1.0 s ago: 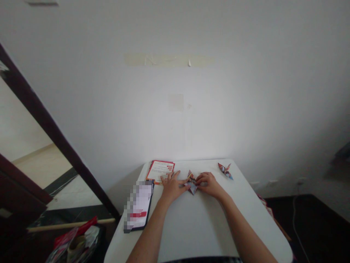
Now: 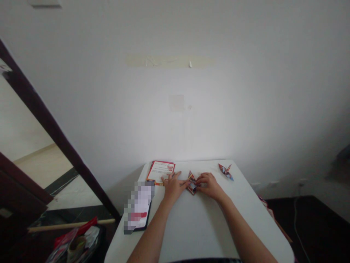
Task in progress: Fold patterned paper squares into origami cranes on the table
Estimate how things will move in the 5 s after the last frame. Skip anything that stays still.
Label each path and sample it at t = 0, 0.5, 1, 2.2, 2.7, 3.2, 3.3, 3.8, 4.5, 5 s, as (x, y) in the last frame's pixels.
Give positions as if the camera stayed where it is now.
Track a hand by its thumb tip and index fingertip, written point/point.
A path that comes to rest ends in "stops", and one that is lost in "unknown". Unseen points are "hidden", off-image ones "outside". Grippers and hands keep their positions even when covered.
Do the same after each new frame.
right hand: (196, 188)/(195, 185) (197, 183)/(195, 183) (198, 185)/(191, 180) (195, 179)/(196, 180) (197, 179)/(196, 178) (195, 180)/(196, 179) (195, 179)/(196, 179) (197, 179)/(196, 177) (198, 182)/(195, 178) (195, 183)/(195, 179)

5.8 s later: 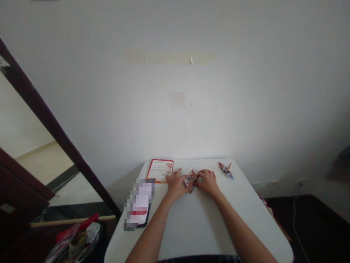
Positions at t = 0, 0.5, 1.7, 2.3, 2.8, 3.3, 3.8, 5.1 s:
right hand: (195, 183)/(196, 178) (195, 181)/(195, 179) (197, 179)/(197, 179) (197, 179)/(196, 177) (197, 178)/(196, 176) (197, 175)/(197, 174) (197, 174)/(196, 174) (199, 172)/(198, 171)

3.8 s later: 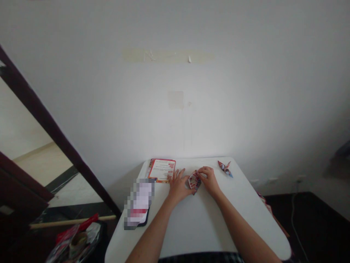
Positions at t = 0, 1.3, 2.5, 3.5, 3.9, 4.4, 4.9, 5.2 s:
left hand: (195, 192)/(191, 179) (195, 190)/(190, 178) (188, 180)/(188, 178) stops
right hand: (197, 173)/(196, 173) (199, 171)/(198, 170) (199, 176)/(197, 175) (197, 179)/(196, 177) (197, 178)/(196, 178) (197, 181)/(196, 179) (195, 182)/(196, 179) (191, 185)/(196, 179)

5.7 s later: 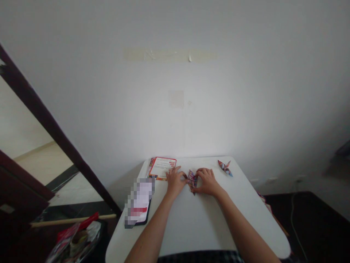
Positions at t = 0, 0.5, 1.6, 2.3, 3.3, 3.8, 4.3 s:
right hand: (193, 192)/(196, 177) (194, 187)/(195, 176) (195, 171)/(194, 172) (197, 178)/(196, 178) stops

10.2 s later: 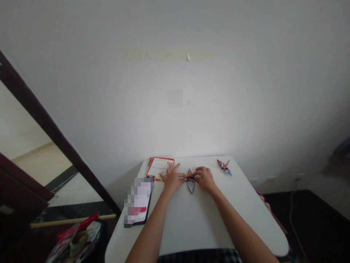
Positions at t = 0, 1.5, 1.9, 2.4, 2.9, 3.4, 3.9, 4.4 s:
left hand: (186, 180)/(187, 177) (188, 179)/(188, 177) (191, 183)/(188, 177) (193, 187)/(188, 176) (190, 185)/(187, 177) (190, 183)/(187, 175) (188, 183)/(188, 176) (188, 177)/(187, 178)
right hand: (195, 178)/(192, 176) (194, 177)/(194, 174) (195, 181)/(194, 174) (195, 181)/(194, 174) (195, 184)/(194, 174) (195, 190)/(195, 174) (198, 182)/(195, 176) (196, 178)/(195, 178)

